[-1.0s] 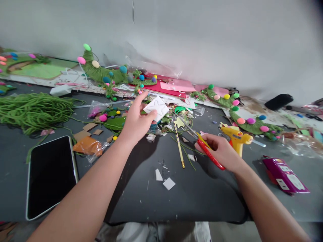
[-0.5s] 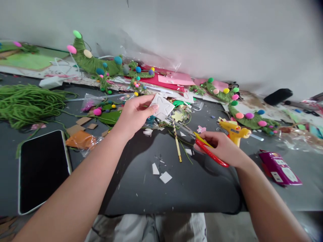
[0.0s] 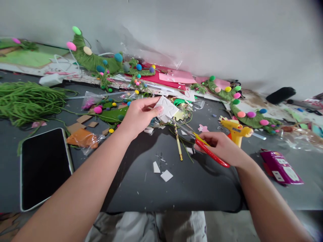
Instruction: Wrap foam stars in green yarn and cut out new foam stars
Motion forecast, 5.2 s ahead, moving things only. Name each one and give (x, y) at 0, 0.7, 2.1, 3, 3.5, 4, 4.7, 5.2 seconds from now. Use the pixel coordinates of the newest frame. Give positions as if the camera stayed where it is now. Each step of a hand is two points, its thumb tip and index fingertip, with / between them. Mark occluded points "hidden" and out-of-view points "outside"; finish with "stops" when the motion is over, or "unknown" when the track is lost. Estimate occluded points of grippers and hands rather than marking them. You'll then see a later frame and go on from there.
white foam piece with star outline: (166, 109) (163, 107) (189, 127) (172, 103) (176, 107) (175, 107) (168, 101) (166, 101)
scissors with red and yellow handles: (199, 140) (197, 142) (220, 119) (201, 131) (200, 131) (199, 132) (200, 134) (199, 135)
left hand: (166, 109)/(166, 98) (162, 108)/(161, 103) (194, 134)/(183, 126) (181, 111)/(167, 102) (184, 113)/(172, 108) (185, 114)/(172, 109) (174, 108)/(163, 89) (168, 107)/(158, 96)
right hand: (192, 149)/(198, 149) (191, 150)/(206, 151) (194, 133)/(204, 132) (188, 141)/(202, 142) (188, 141)/(201, 143) (187, 140)/(202, 144) (189, 142)/(202, 145) (189, 145)/(204, 148)

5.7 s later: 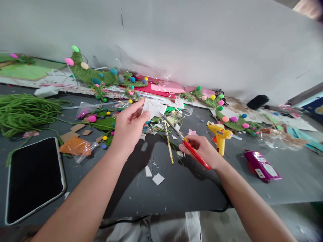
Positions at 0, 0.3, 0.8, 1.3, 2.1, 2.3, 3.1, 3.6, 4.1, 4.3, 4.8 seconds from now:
white foam piece with star outline: (154, 109) (155, 109) (155, 109) (153, 107) (155, 108) (155, 108) (156, 108) (153, 107) (147, 110) stops

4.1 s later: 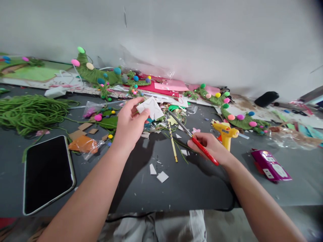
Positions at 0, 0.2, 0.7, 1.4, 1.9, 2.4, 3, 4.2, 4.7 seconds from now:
white foam piece with star outline: (151, 108) (152, 110) (152, 110) (158, 112) (158, 113) (153, 108) (179, 125) (182, 131) (169, 112)
scissors with red and yellow handles: (193, 138) (193, 141) (192, 143) (191, 144) (190, 144) (191, 140) (216, 120) (205, 124) (196, 132)
left hand: (151, 109)/(145, 99) (153, 110)/(147, 101) (152, 109)/(145, 101) (157, 112)/(153, 102) (157, 112)/(153, 102) (153, 109)/(144, 104) (183, 129)/(179, 123) (187, 136)/(181, 129) (173, 118)/(167, 114)
right hand: (183, 146)/(197, 148) (183, 151)/(197, 150) (183, 153)/(196, 151) (182, 153)/(195, 153) (182, 155)/(197, 153) (182, 151)/(199, 149) (192, 131)/(201, 131) (187, 138)/(196, 137) (183, 140)/(197, 141)

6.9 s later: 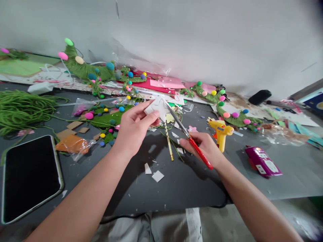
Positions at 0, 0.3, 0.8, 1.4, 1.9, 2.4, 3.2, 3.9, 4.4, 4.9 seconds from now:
white foam piece with star outline: (158, 109) (157, 108) (154, 106) (154, 107) (153, 108) (151, 108) (153, 111) (154, 115) (156, 117) (158, 117)
scissors with red and yellow handles: (189, 136) (188, 136) (187, 138) (187, 140) (187, 140) (186, 140) (190, 141) (188, 144) stops
left hand: (163, 112)/(161, 102) (160, 110)/(153, 103) (157, 109)/(153, 98) (156, 109)/(153, 99) (156, 110)/(152, 99) (153, 109)/(145, 99) (150, 111)/(150, 98) (151, 112)/(153, 103) (155, 114)/(158, 107) (156, 115)/(159, 108)
right hand: (175, 144)/(196, 147) (175, 144)/(196, 147) (175, 148)/(194, 149) (175, 149)/(194, 151) (175, 149)/(197, 150) (175, 149)/(194, 150) (180, 151)/(198, 149) (180, 154)/(196, 151) stops

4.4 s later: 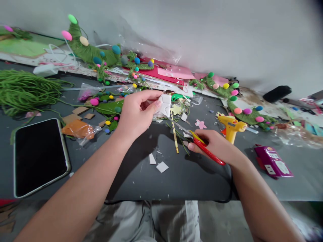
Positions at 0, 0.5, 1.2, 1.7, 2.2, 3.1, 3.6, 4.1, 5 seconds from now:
white foam piece with star outline: (164, 106) (166, 107) (164, 104) (165, 106) (165, 106) (165, 107) (166, 108) (164, 101) (179, 115)
scissors with red and yellow handles: (195, 138) (195, 139) (195, 138) (195, 138) (195, 138) (195, 138) (196, 139) (203, 121) (220, 113)
left hand: (163, 103)/(167, 95) (165, 104)/(168, 96) (161, 100)/(161, 92) (163, 103)/(165, 94) (163, 103)/(165, 94) (163, 105)/(166, 95) (163, 105)/(167, 98) (166, 104)/(161, 92) (180, 117)/(176, 105)
right hand: (186, 147)/(203, 146) (185, 148)/(203, 146) (185, 150)/(197, 145) (185, 148)/(199, 145) (185, 148)/(198, 146) (183, 147)/(204, 146) (183, 148)/(208, 146) (189, 132)/(201, 138) (195, 124)/(206, 128)

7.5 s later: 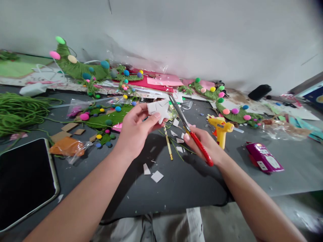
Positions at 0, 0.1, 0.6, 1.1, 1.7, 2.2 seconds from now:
white foam piece with star outline: (159, 110) (161, 111) (163, 114) (165, 115) stops
left hand: (165, 114)/(158, 109) (167, 115)/(159, 111) (169, 118)/(161, 116) stops

